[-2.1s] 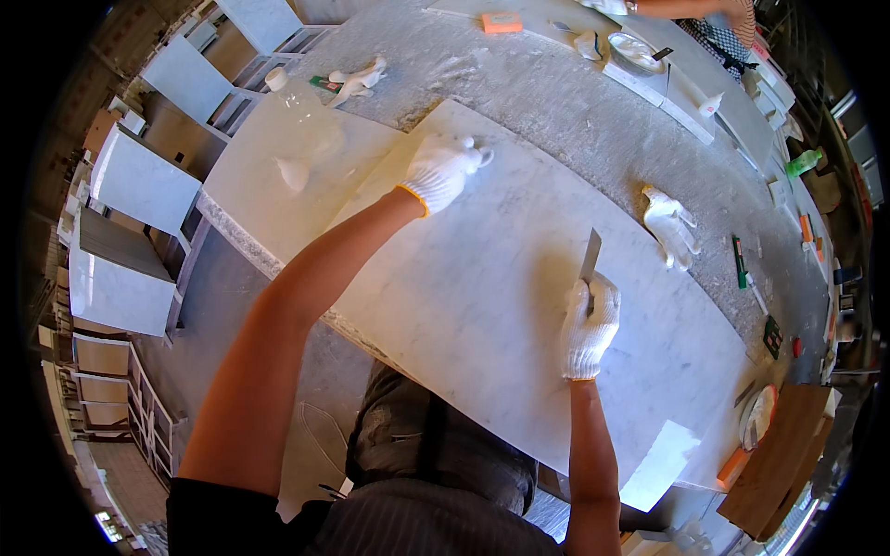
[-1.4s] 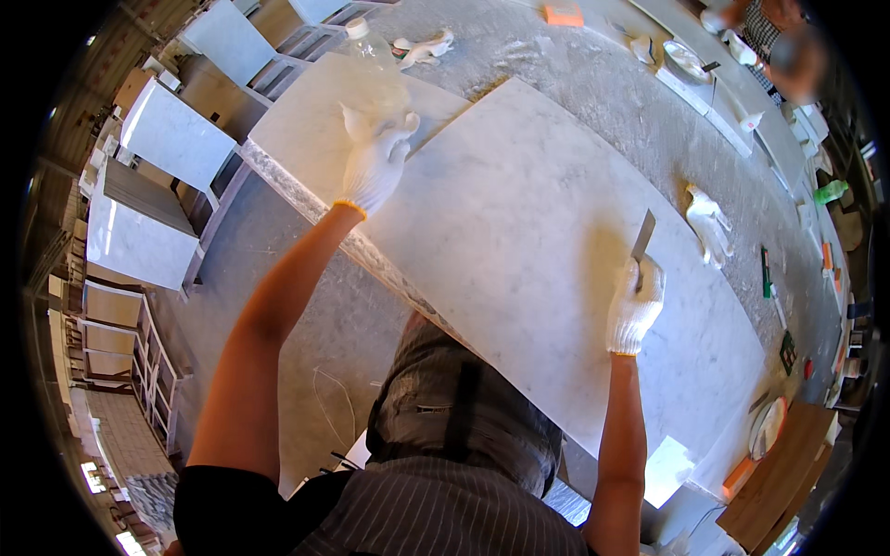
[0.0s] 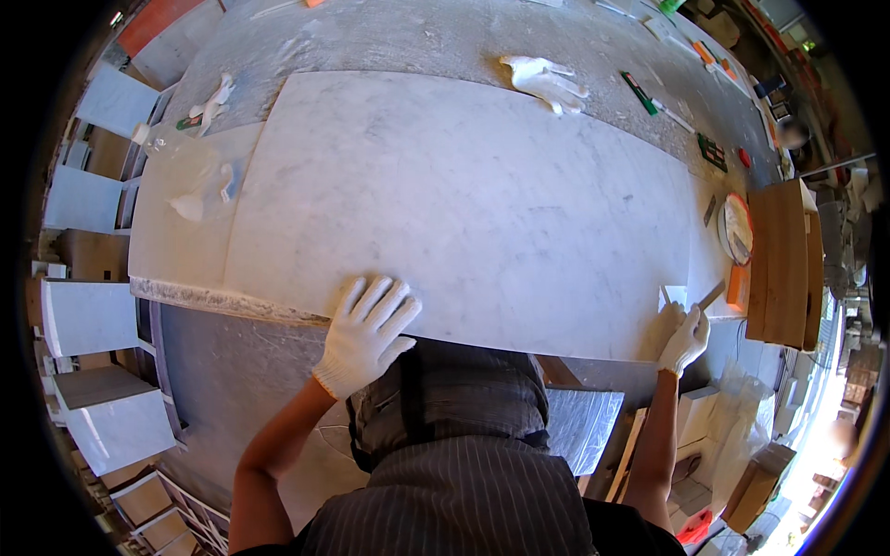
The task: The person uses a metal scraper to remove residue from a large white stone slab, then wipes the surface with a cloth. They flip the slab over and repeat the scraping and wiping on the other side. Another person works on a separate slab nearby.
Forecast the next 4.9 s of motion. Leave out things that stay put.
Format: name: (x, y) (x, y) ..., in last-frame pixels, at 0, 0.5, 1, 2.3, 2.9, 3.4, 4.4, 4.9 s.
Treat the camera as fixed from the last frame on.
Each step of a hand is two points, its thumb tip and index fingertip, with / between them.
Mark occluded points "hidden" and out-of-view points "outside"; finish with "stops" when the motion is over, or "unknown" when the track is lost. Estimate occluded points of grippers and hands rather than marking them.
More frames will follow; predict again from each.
large white marble slab: (466, 222) (477, 215) (488, 212) (431, 196) stops
flat metal scraper: (711, 296) (714, 291) (739, 243) stops
left hand: (408, 344)/(412, 306) (382, 358)/(389, 342) (426, 367)/(432, 351) (311, 248)/(310, 229) (307, 255)/(307, 236) (316, 252)/(314, 235) stops
right hand: (697, 310)/(695, 308) (706, 305)/(701, 301) (751, 249)/(751, 243) (435, 316)/(433, 276) (438, 310)/(438, 275) (440, 306)/(439, 268) (550, 258)/(554, 227) (516, 118)/(521, 93)

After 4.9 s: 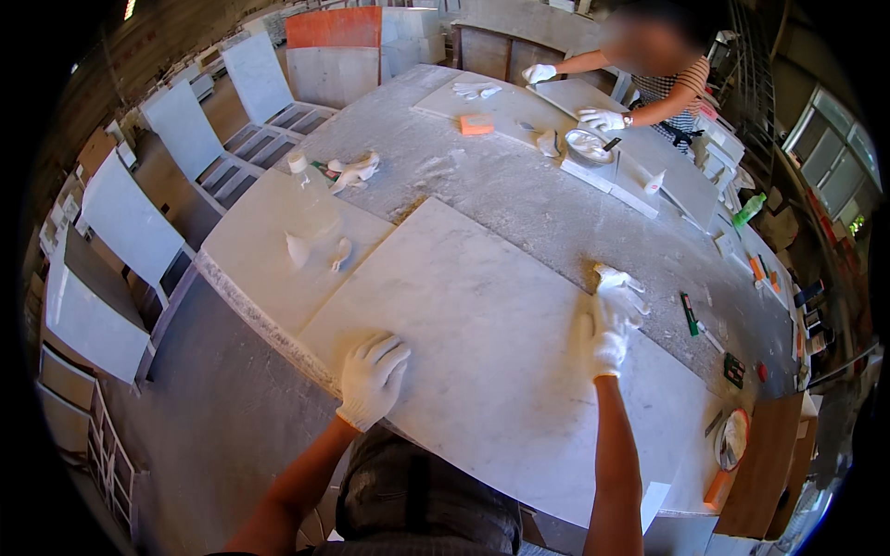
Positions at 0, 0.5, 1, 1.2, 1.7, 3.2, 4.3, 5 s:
large white marble slab: (501, 354) (501, 354) (501, 354) (501, 354) (505, 362) (520, 360) (512, 323) (530, 341)
left hand: (401, 364)/(404, 353) (401, 364)/(404, 351) (400, 365)/(404, 351) (403, 379)/(407, 364) (407, 380)/(410, 368) (423, 298)/(426, 288) (440, 274)/(444, 252) (462, 339)/(478, 313)
right hand: (586, 319)/(597, 298) (622, 398)/(637, 378) (476, 466)/(489, 436) (578, 480)/(596, 459) (654, 505)/(657, 512) (601, 533)/(589, 535) (575, 546)/(573, 549) (566, 547)/(556, 545)

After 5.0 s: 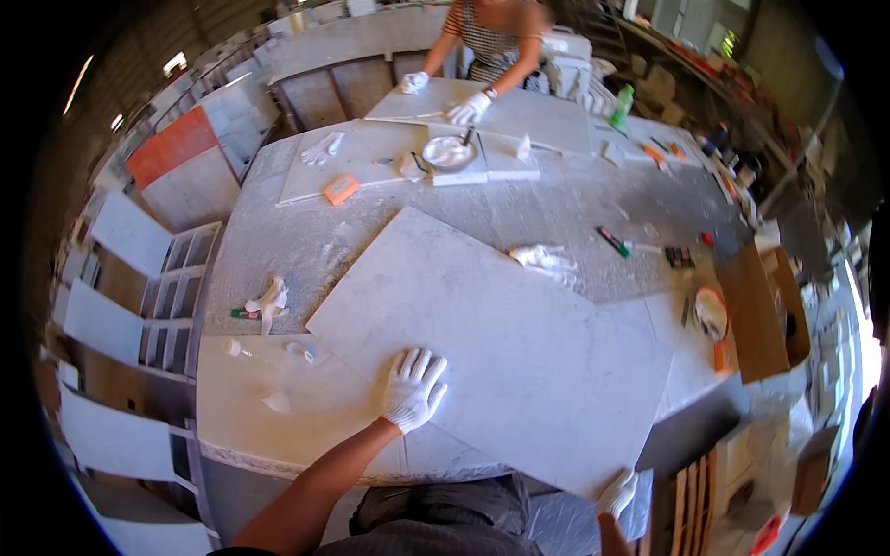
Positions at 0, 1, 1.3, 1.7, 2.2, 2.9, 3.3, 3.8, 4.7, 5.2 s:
large white marble slab: (494, 347) (526, 366) (532, 370) (531, 375) (513, 359) (514, 363) (513, 361) (512, 366) (515, 365) (499, 391)
stool with dark gray stone top: (584, 517) (584, 517) (584, 517) (584, 517) (584, 517) (593, 516) (642, 492) (651, 492) stops
left hand: (443, 387)/(441, 361) (431, 379)/(433, 359) (430, 378)/(432, 358) (426, 374)/(429, 354) (423, 370)/(426, 352) (428, 372)/(432, 355) (430, 370)/(433, 354) (428, 375)/(429, 357) (542, 484)/(552, 461) (469, 505)/(451, 499)
right hand: (630, 470)/(623, 472) (629, 466)/(625, 468) (630, 465)/(626, 465) (629, 464)/(633, 461) (581, 540)/(588, 549) (535, 540)/(539, 540) (603, 525)/(606, 522) (627, 517)/(647, 515) (622, 461)/(610, 458) (563, 510)/(545, 509)

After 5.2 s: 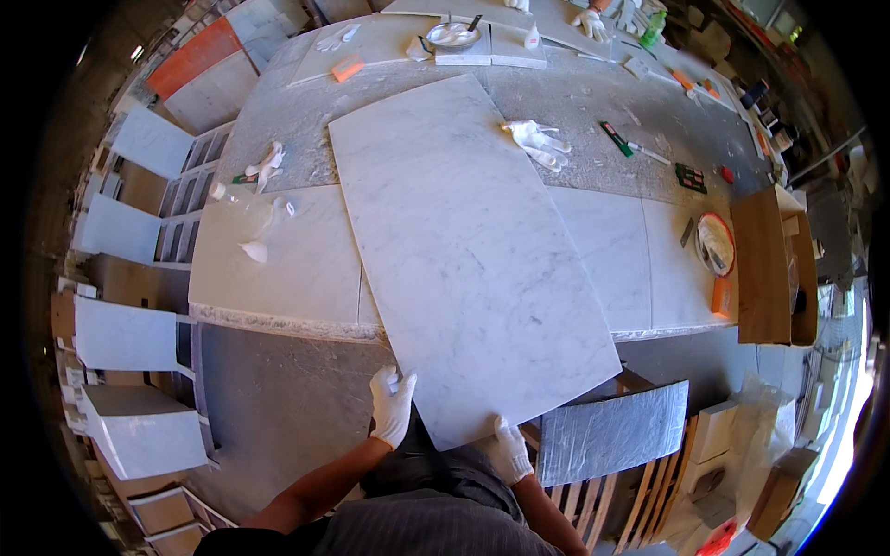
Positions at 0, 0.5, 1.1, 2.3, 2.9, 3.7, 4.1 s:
large white marble slab: (466, 257) (469, 253) (447, 286) (437, 232) (430, 233) (421, 214) (431, 219)
left hand: (414, 380)/(400, 371) (424, 367)/(431, 362) (369, 384)/(376, 380) (372, 395)/(380, 398) (328, 280)/(314, 272) (302, 222)/(313, 216) (310, 225)/(324, 219)
right hand: (511, 415)/(495, 410) (611, 320)/(619, 321) (563, 388)/(568, 396) (559, 379)/(552, 390) (558, 383)/(551, 395) (555, 376)/(549, 382) (560, 378)/(554, 384)

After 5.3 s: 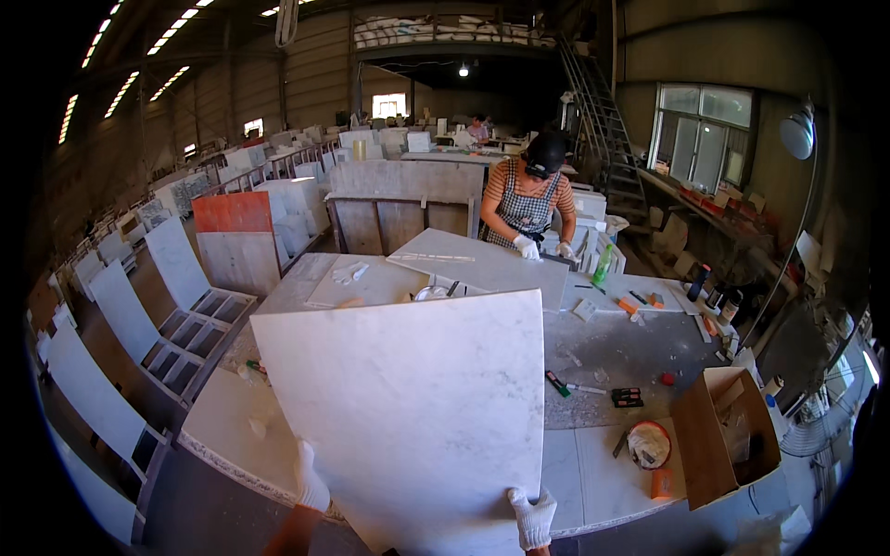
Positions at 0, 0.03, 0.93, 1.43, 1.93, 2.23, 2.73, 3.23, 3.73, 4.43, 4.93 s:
large white marble slab: (417, 417) (416, 419) (407, 440) (416, 408) (416, 409) (412, 410) (408, 400) (416, 412) (421, 422) (417, 418) (403, 412)
small white squeeze bottle: (259, 428) (259, 428) (259, 428) (259, 428) (259, 428) (259, 428) (259, 428) (259, 428) (259, 428) (271, 430) (595, 451)
left hand: (302, 436)/(321, 428) (301, 441)/(320, 433) (302, 473)/(322, 464) (303, 448)/(322, 440) (310, 443)/(331, 444) (312, 436)/(320, 436) (373, 317)/(357, 296) (380, 302)/(365, 314) (338, 414)/(317, 397) (281, 420)/(277, 414) (595, 455)/(589, 451)
right hand: (513, 484)/(519, 481) (514, 487)/(519, 483) (509, 507)/(519, 502) (513, 470)/(523, 472) (507, 462)/(516, 466) (502, 460)/(512, 469) (491, 457)/(504, 467) (496, 451)/(507, 459) (507, 445)/(514, 448) (501, 452)/(514, 462) (479, 466)/(497, 458)

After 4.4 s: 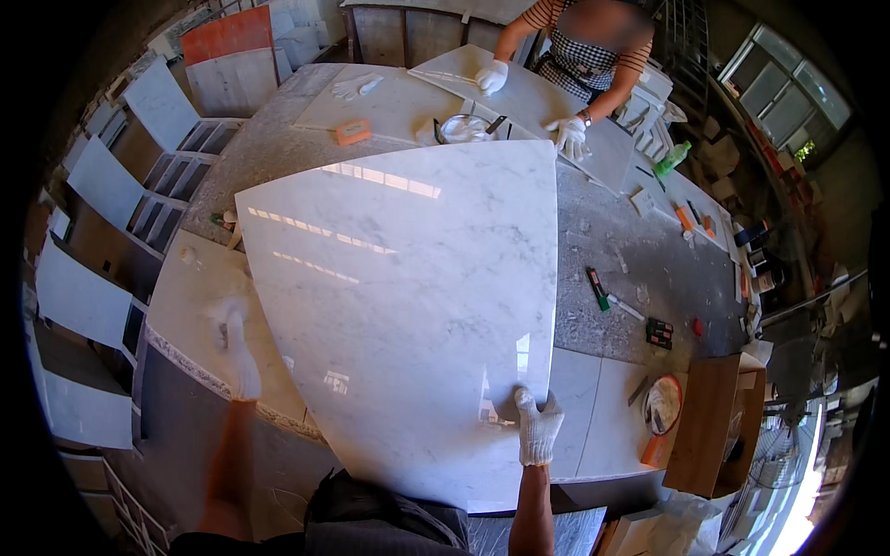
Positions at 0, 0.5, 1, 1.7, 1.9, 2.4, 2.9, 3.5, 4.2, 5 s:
large white marble slab: (417, 313) (400, 303) (411, 365) (437, 357) (429, 333) (419, 316) (408, 321) (409, 314) (382, 320) (375, 343)
small white squeeze bottle: (225, 331) (622, 417) (571, 385) (588, 401) stops
left hand: (237, 316)/(233, 304) (622, 425)/(616, 413) (567, 388)/(567, 381) (567, 226)/(575, 181) (389, 132)/(362, 134) (356, 139)/(328, 165) (355, 140)/(330, 167) (342, 137)/(321, 163) (290, 156)/(275, 188) (272, 116)/(274, 130)
right hand: (521, 390)/(528, 397) (485, 389)/(506, 377) (471, 378)/(473, 373) (502, 382)/(510, 395) (497, 388)/(508, 399) (502, 403)/(515, 413) (501, 401)/(511, 407) (495, 422)/(508, 416) (493, 430)/(508, 418) (646, 445)/(661, 446)

